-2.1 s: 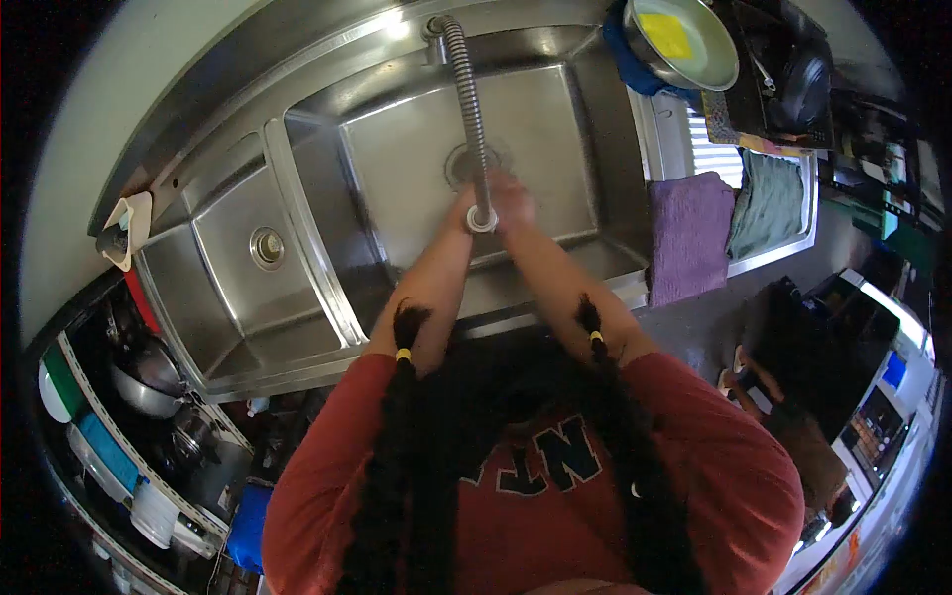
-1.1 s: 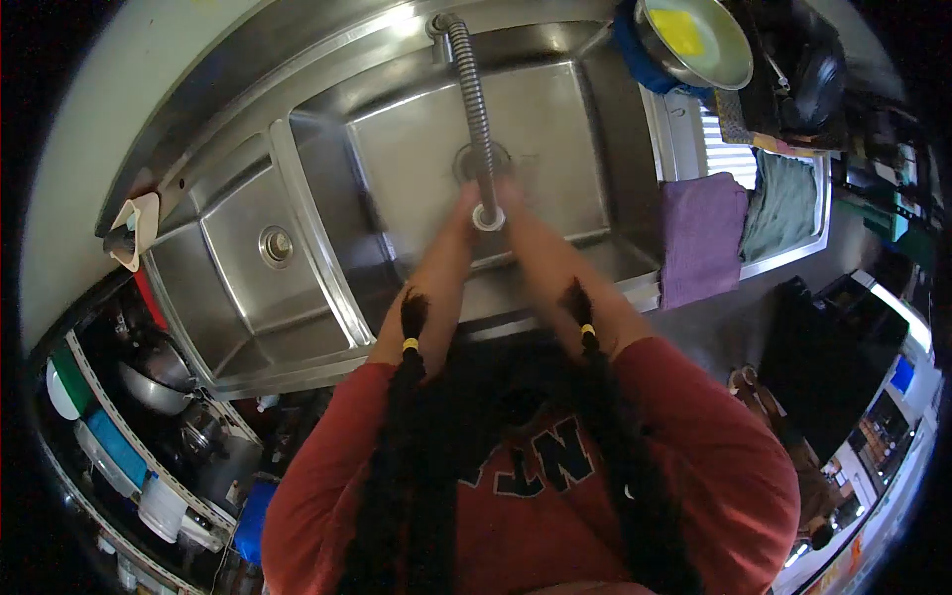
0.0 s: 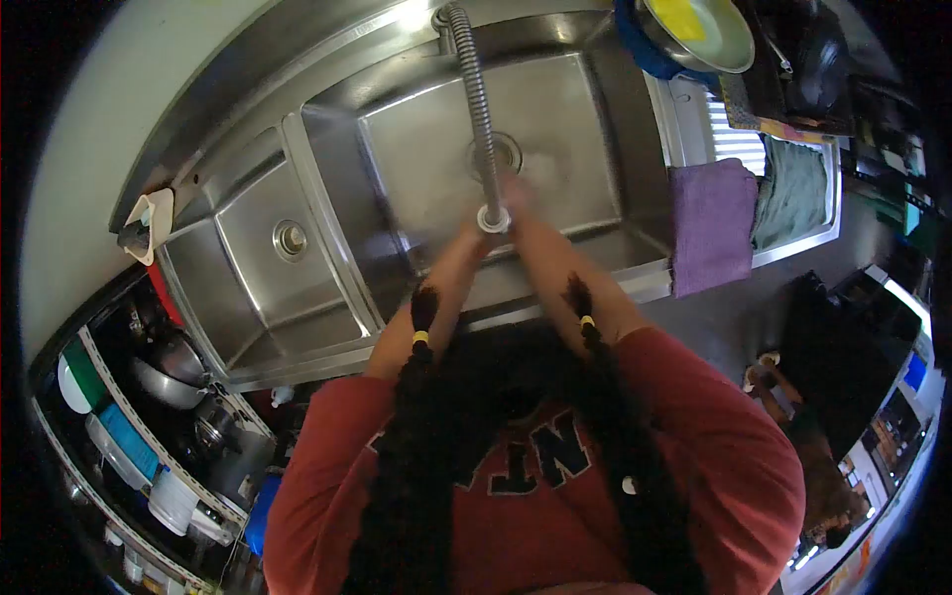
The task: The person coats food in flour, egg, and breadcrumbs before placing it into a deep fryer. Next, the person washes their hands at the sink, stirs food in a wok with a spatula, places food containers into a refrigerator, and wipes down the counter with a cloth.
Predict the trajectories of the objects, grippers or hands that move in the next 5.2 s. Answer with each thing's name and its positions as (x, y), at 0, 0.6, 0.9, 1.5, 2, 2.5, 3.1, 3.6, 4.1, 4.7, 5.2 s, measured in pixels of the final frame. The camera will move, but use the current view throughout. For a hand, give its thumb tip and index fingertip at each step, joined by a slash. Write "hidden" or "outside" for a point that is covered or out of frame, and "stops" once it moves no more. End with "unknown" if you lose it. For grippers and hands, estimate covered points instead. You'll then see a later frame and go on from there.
flexible metal faucet hose: (479, 110) (479, 110) (479, 110) (479, 110) (479, 110) (479, 110) (479, 110) (479, 110) (479, 110) (511, 105) (447, 128)
left hand: (507, 201)/(511, 200) (487, 185)/(490, 183) (489, 187)/(491, 186) (490, 192)/(495, 192) (494, 197)/(503, 196) (478, 192)/(488, 198) (470, 192)/(490, 194) (485, 192)/(496, 192) (484, 191)/(495, 190) (500, 202)/(507, 205) (417, 213)/(424, 205)
right hand: (495, 165)/(492, 169) (491, 192)/(481, 193) (470, 216)/(470, 199) (461, 227)/(471, 193) (464, 232)/(476, 198) (473, 231)/(475, 206) (494, 190)/(481, 186) (516, 196)/(490, 189) (490, 208)/(485, 206) (501, 222)/(498, 200) (392, 258)/(403, 249)

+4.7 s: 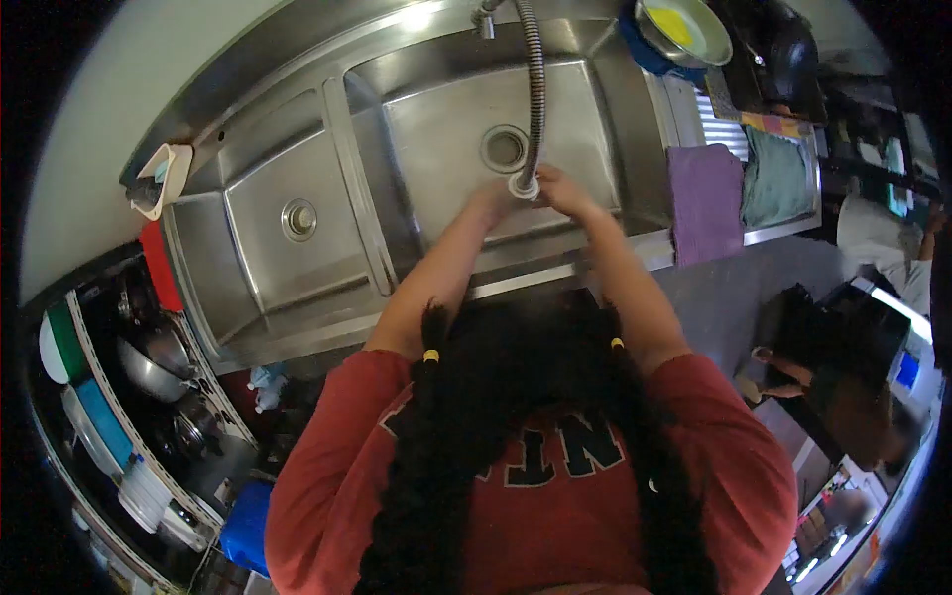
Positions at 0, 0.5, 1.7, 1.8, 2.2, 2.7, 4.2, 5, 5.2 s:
flexible metal faucet hose: (537, 82) (457, 84) (601, 42) (612, 55) (636, 100) (537, 111) (537, 81) stops
purple towel: (707, 202) (707, 202) (707, 202) (707, 202) (707, 202) (707, 202) (587, 269) (700, 192) (700, 193)
left hand: (517, 177)/(523, 180) (438, 184)/(445, 177) (449, 207)/(453, 208) (450, 209)/(453, 211) (450, 212)/(450, 213) (498, 196)/(503, 196) (458, 171)/(467, 174) (508, 184)/(518, 185) (515, 165)/(521, 165)
right hand: (523, 183)/(519, 167) (433, 186)/(442, 181) (611, 100)/(612, 96) (623, 113)/(626, 111) (642, 169)/(640, 167) (529, 199)/(531, 189) (582, 301)/(566, 277) (686, 184)/(701, 156) (668, 191)/(677, 160)

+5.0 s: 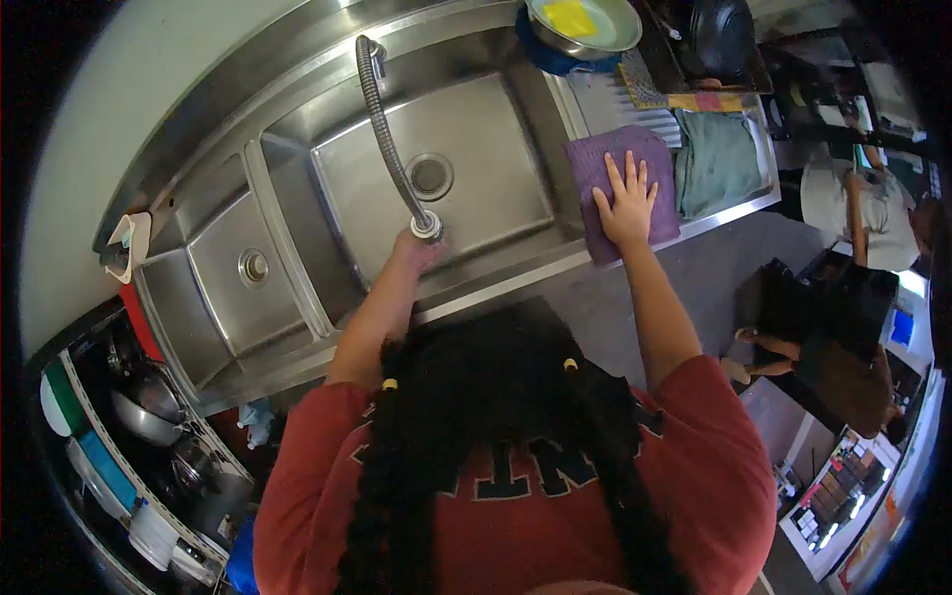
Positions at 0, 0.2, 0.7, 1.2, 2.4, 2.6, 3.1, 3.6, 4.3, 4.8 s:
left hand: (427, 214)/(437, 213) (433, 193)/(440, 192) (427, 195)/(427, 194) (379, 95)/(393, 94) (375, 76)/(388, 77) (422, 156)/(432, 162) (429, 236)/(434, 238) (433, 240)/(440, 233) (432, 236)/(441, 226) (415, 223)/(431, 222)
right hand: (598, 187)/(610, 154) (572, 200)/(576, 166) (422, 197)/(410, 206) (423, 193)/(419, 185) (453, 245)/(456, 220) (455, 233)/(459, 210) (459, 200)/(459, 193) (446, 196)/(436, 193) (466, 199)/(452, 191) (461, 197)/(446, 190)

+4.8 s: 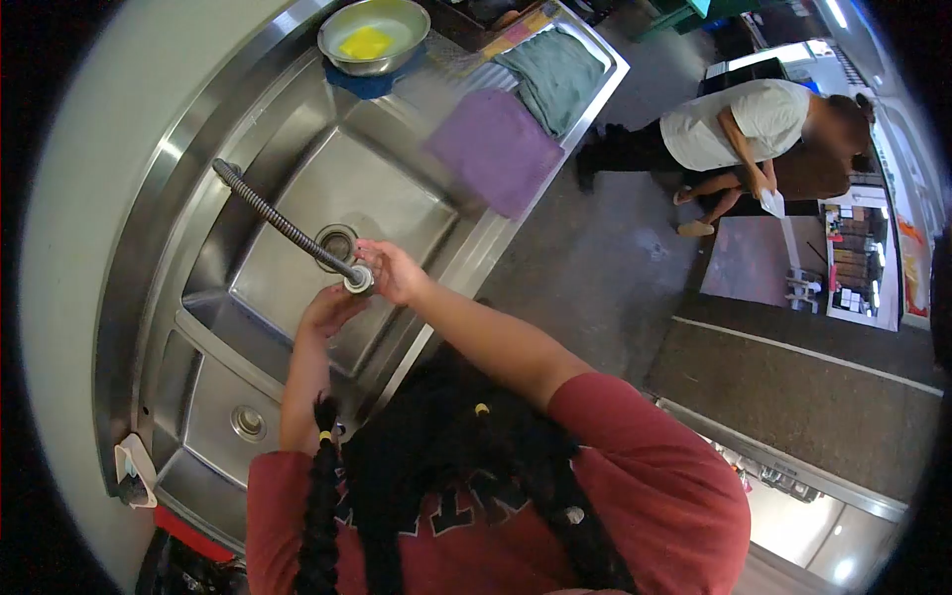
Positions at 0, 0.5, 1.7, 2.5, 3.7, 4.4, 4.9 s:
left hand: (350, 286)/(362, 278) (361, 279)/(368, 279) (353, 261)/(366, 259) (365, 248)/(372, 242) (351, 258)/(356, 255) (235, 183)/(240, 186) (254, 177)/(236, 191)
right hand: (371, 239)/(356, 243) (356, 304)/(357, 301) (358, 268)/(361, 243) (365, 239)/(367, 251) (362, 274)/(366, 273) (391, 275)/(386, 261) (432, 278)/(409, 260)

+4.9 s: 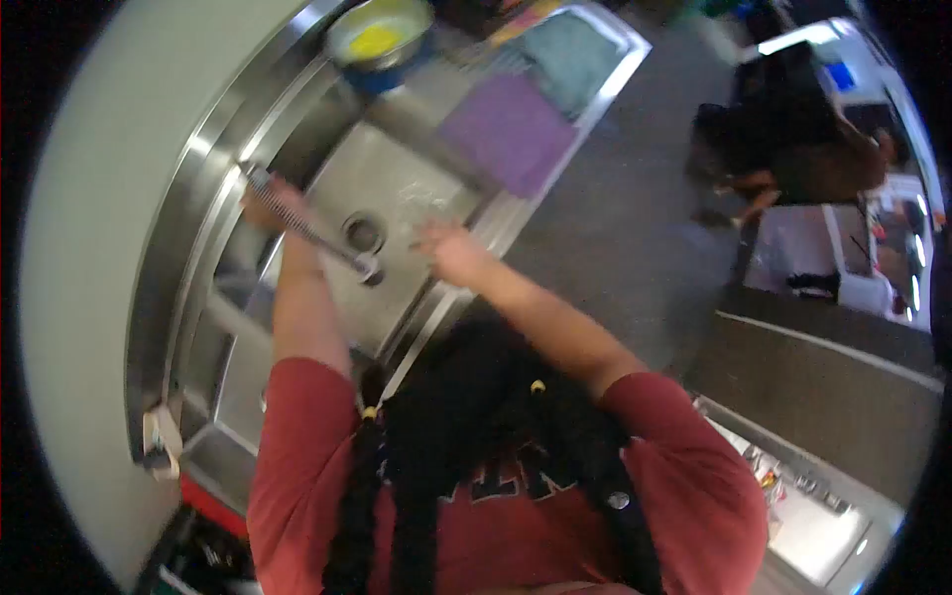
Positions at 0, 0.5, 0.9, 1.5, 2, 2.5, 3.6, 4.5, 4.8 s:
left hand: (273, 170)/(257, 183) (321, 200)/(299, 189) (475, 318)/(458, 319) (664, 119)/(661, 116) (706, 72)/(705, 71) (707, 54)/(701, 54) outside stops
right hand: (440, 259)/(417, 242) (640, 342)/(653, 320) (691, 329)/(692, 321) (731, 210)/(733, 211) (746, 228)/(744, 232) (765, 83)/(763, 85) (757, 37)/(755, 40) (788, 24)/(788, 24) (813, 39)/(813, 38)

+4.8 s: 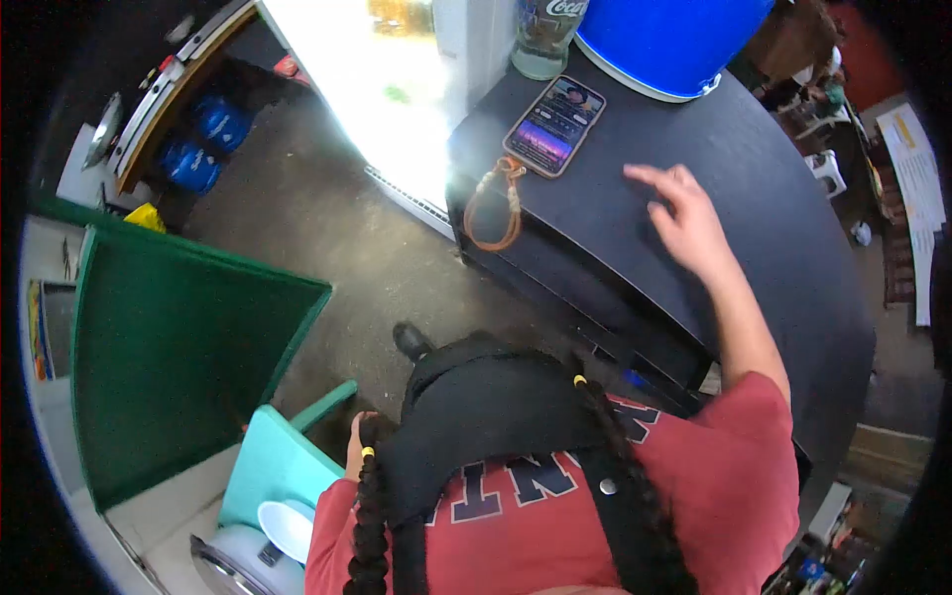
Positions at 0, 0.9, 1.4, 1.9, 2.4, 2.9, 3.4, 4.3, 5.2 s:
crumpled light teal cloth: hidden hidden hidden hidden (91, 214) (91, 214) (91, 214) (83, 211) (86, 178)
left hand: (376, 425)/(376, 425) (281, 234)/(277, 232) (245, 201)/(239, 209) (218, 273)/(221, 280) (158, 221)/(160, 222) (114, 200)/(114, 199) (91, 227)/(90, 227) (78, 219)/(79, 223) (75, 181)/(78, 177)
right hand: (657, 206)/(630, 172) (287, 161)/(286, 153) (258, 109)/(259, 105) (248, 141)/(252, 144) (223, 124)/(228, 123) (144, 151)/(145, 152) (100, 202)/(97, 204) (80, 205)/(80, 204) (86, 129)/(89, 129)

